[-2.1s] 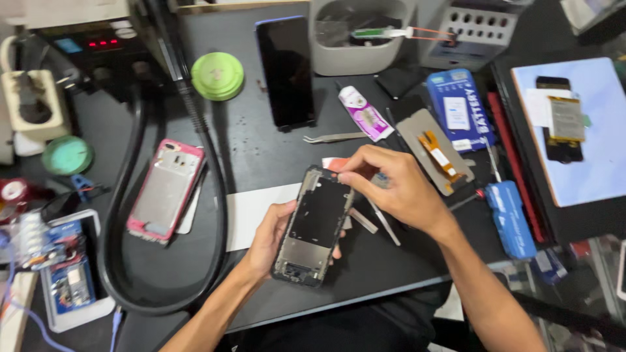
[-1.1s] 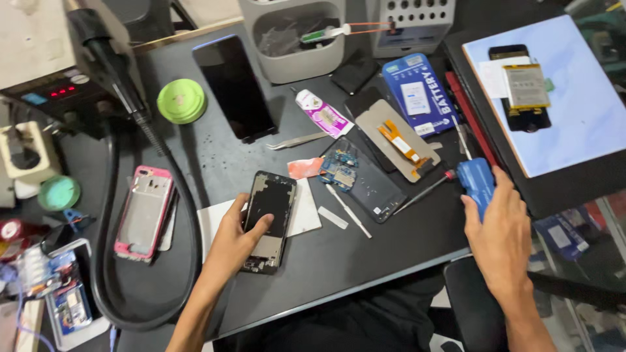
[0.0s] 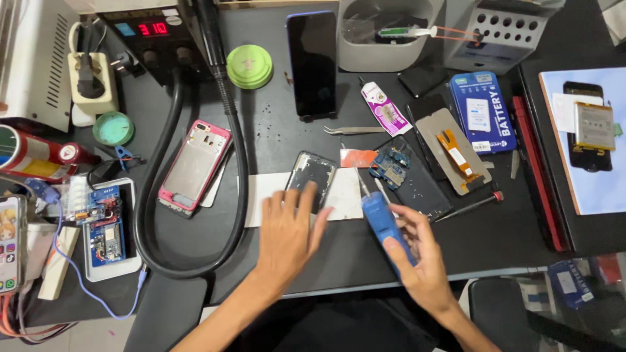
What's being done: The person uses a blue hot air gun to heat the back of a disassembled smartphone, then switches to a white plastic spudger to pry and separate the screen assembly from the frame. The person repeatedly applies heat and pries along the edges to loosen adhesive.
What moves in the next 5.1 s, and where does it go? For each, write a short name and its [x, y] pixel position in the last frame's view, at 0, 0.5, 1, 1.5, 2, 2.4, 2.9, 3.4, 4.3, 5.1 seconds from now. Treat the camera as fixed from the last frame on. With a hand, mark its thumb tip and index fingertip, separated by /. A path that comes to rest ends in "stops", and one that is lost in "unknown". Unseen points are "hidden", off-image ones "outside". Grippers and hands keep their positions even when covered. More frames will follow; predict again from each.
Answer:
blue handheld tool with metal rod: [387, 231] [296, 258] [285, 284] [285, 283] [283, 287] [280, 282] [283, 281] [275, 280] [280, 287] [280, 290]
small flat metal blade: [379, 214] [379, 214] [378, 216] [414, 215] [318, 188] [321, 189] [323, 189] [330, 176] [327, 195] [349, 178]
left hand: [328, 209]/[310, 181] [308, 226]/[324, 221] [308, 221]/[319, 245] [310, 222]/[323, 244] [308, 221]/[322, 243] [306, 220]/[317, 246] [306, 219]/[316, 245] [303, 219]/[311, 244] [309, 228]/[317, 257] [312, 234]/[317, 266]
right hand: [387, 240]/[393, 208] [383, 224]/[392, 213] [386, 229]/[391, 224] [404, 217]/[412, 211] [332, 189]/[330, 184] [339, 195]/[328, 189] [333, 197]/[329, 189] [342, 187]/[337, 179] [344, 204]/[336, 198] [361, 182]/[360, 181]

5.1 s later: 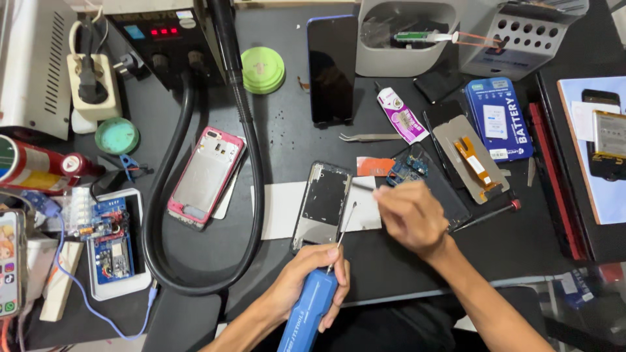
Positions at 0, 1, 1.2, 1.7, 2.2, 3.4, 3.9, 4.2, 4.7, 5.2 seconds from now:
blue handheld tool with metal rod: [308, 312] [302, 308] [301, 304] [308, 310] [275, 253] [242, 212] [235, 220] [234, 222] [227, 221] [228, 220]
small flat metal blade: [364, 187] [343, 204] [347, 196] [368, 167] [360, 163] stops
left hand: [332, 248]/[338, 281] [322, 239]/[338, 272] [321, 233]/[335, 264] [337, 244]/[349, 276] [335, 219]/[321, 232] [306, 205]/[290, 215] [299, 212]/[285, 222] [300, 216]/[281, 228] [295, 218]/[277, 229] [288, 216]/[272, 227]
right hand: [380, 192]/[381, 193] [360, 214]/[358, 209] [362, 204]/[362, 204] [380, 178]/[377, 167] [381, 200]/[376, 185] [354, 199]/[354, 195] [355, 210]/[359, 208] [358, 213]/[362, 213] stops

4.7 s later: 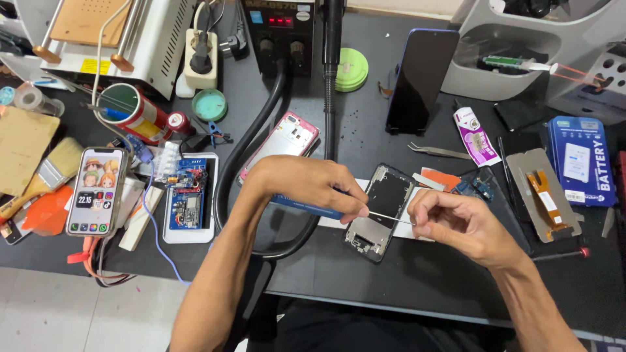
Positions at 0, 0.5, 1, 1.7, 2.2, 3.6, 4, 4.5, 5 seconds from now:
blue handheld tool with metal rod: [301, 205] [300, 205] [288, 194] [303, 203] [265, 179] [259, 201] stops
left hand: [367, 217]/[344, 224] [358, 214]/[337, 221] [346, 193]/[321, 204] [360, 207]/[335, 217] [319, 171]/[299, 190] [354, 183]/[335, 192] [355, 183]/[338, 191] [352, 184]/[341, 193] [346, 177]/[335, 186]
right hand: [422, 230]/[423, 229] [423, 230]/[425, 227] [412, 224]/[416, 190] [409, 216]/[413, 209] [451, 181]/[452, 165] [397, 181]/[400, 172] [399, 181]/[399, 172] [394, 185]/[394, 176] [413, 162]/[417, 158]

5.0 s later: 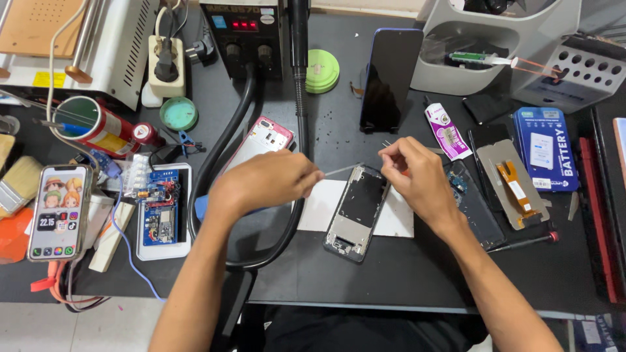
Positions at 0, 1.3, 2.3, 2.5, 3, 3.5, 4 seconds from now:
black and silver phone frame: [357, 212] [357, 212] [366, 200] [367, 201] [358, 209] [359, 217] [358, 218]
blue handheld tool with metal rod: [230, 202] [377, 186] [461, 251] [457, 250] [469, 251] [463, 244] [458, 245]
left hand: [318, 177]/[309, 187] [359, 130]/[378, 137] [380, 197]/[360, 163] [375, 186]/[365, 164] [346, 168]/[383, 193] [358, 178]/[394, 201] [359, 181]/[391, 203]
right hand: [383, 159]/[387, 155] [376, 189]/[384, 145] [448, 248]/[438, 217] [465, 236]/[434, 213] [453, 258]/[459, 226] [448, 252]/[460, 220] [444, 253]/[456, 221]

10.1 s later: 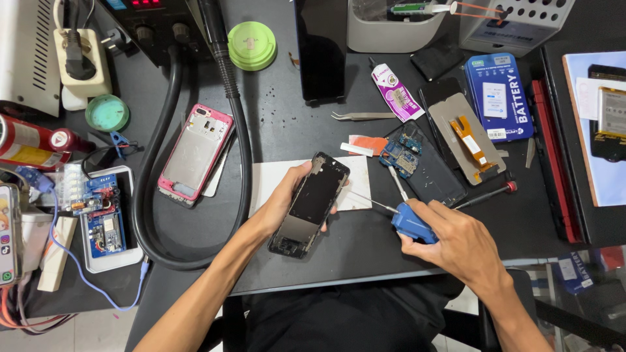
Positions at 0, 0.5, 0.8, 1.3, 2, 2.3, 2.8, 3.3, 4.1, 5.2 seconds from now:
black and silver phone frame: [309, 205] [310, 205] [310, 203] [306, 201] [295, 221] [286, 231] [297, 232] [329, 211] [315, 187] [318, 192]
blue handheld tool with metal rod: [415, 224] [415, 223] [411, 228] [406, 232] [451, 209] [460, 213] [499, 189] [544, 216] [527, 229] [527, 229]
slim silver-white craft knife: [399, 185] [399, 185] [399, 185] [399, 185] [399, 185] [399, 185] [399, 185] [399, 185] [399, 185] [409, 230]
left hand: [307, 163]/[344, 185] [307, 162]/[345, 182] [307, 162]/[343, 182] [297, 156]/[338, 176] [261, 158]/[336, 165] [255, 160]/[338, 176] [268, 159]/[343, 195] [343, 197]/[344, 181] [313, 189]/[279, 154] [321, 229]/[328, 193]
right hand: [405, 238]/[411, 202] [404, 237]/[410, 201] [401, 242]/[406, 205] [397, 245]/[398, 206] [430, 226]/[435, 175] [434, 229]/[446, 178] [471, 197]/[507, 153] [521, 207]/[558, 190] [437, 221]/[452, 210] [390, 217]/[393, 208]

